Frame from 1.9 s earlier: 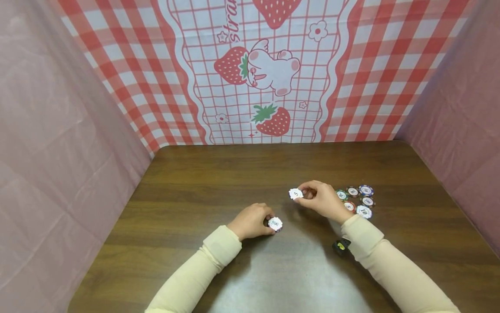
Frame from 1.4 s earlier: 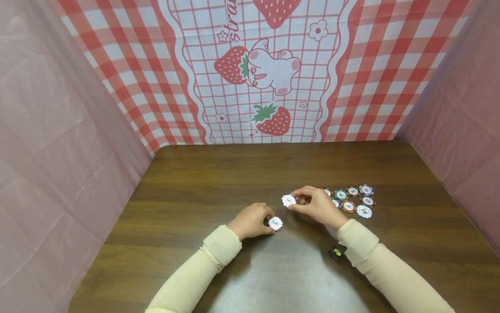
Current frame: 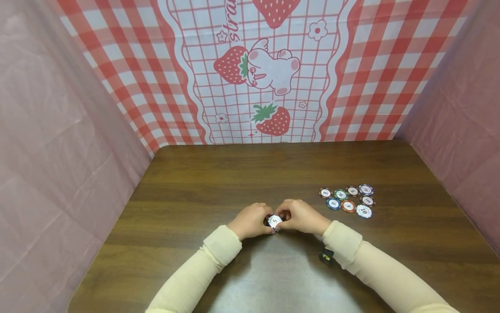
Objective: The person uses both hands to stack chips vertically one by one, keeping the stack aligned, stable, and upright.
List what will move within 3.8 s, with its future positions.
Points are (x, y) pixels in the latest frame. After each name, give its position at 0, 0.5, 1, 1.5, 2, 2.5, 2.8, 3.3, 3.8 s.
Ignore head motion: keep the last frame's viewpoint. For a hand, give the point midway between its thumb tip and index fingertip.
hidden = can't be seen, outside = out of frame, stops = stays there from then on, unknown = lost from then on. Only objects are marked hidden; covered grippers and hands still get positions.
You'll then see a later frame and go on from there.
right hand: (280, 222) (280, 223) (281, 223) (282, 214) (294, 195) (311, 185) (323, 181) (332, 183) (330, 188)

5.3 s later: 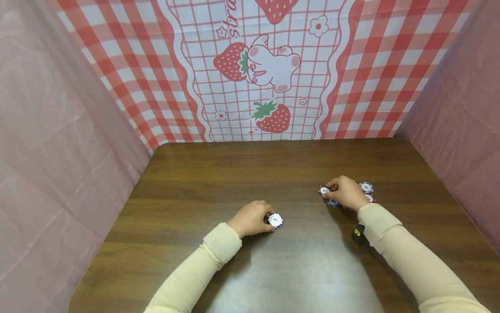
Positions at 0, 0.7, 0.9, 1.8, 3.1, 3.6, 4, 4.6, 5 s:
dark brown poker chip: (324, 190) (323, 190) (322, 189) (311, 184) (280, 205) (277, 212) (275, 216) stops
right hand: (328, 191) (328, 190) (327, 189) (315, 185) (284, 206) (281, 213) (279, 217) stops

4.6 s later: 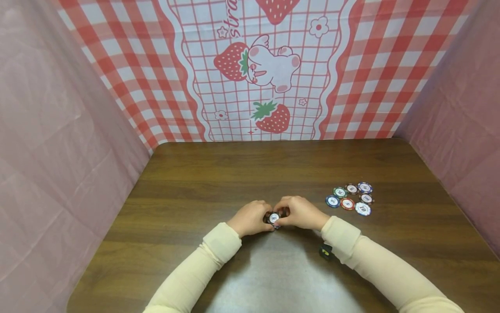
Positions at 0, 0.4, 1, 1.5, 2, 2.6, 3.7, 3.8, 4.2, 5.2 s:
right hand: (277, 218) (278, 219) (278, 220) (283, 207) (305, 193) (327, 187) (334, 194) (334, 195) (333, 198) (336, 200)

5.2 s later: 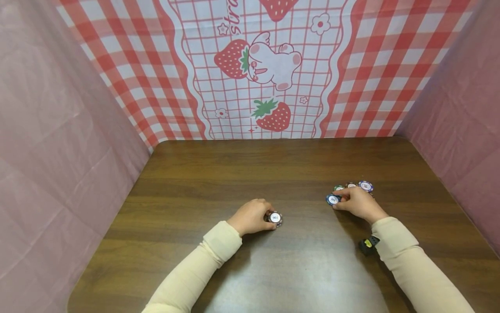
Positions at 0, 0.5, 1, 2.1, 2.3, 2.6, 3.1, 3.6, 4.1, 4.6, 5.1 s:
blue poker chip: (333, 200) (332, 200) (328, 197) (313, 190) (308, 190) (299, 191) (287, 196) (279, 207) (277, 213) stops
right hand: (336, 199) (336, 200) (333, 197) (318, 191) (313, 191) (303, 192) (291, 197) (284, 207) (282, 213) (280, 217) (279, 218)

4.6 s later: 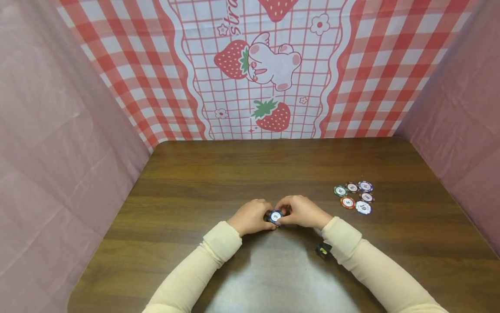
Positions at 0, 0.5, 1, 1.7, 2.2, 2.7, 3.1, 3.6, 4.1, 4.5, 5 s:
right hand: (280, 217) (279, 218) (279, 217) (283, 210) (296, 199) (315, 192) (334, 191) (348, 194) (352, 200) (349, 202) (348, 203)

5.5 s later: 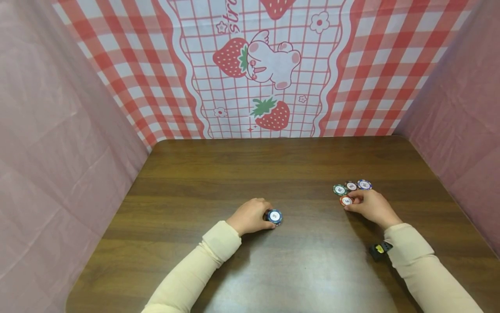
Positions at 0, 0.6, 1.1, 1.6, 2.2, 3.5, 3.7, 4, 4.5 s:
red poker chip: (346, 201) (345, 202) (341, 199) (336, 195) (319, 188) (282, 202) (280, 206) (277, 211) (276, 214)
right hand: (348, 202) (347, 202) (345, 199) (340, 196) (323, 189) (286, 203) (284, 207) (281, 211) (278, 214)

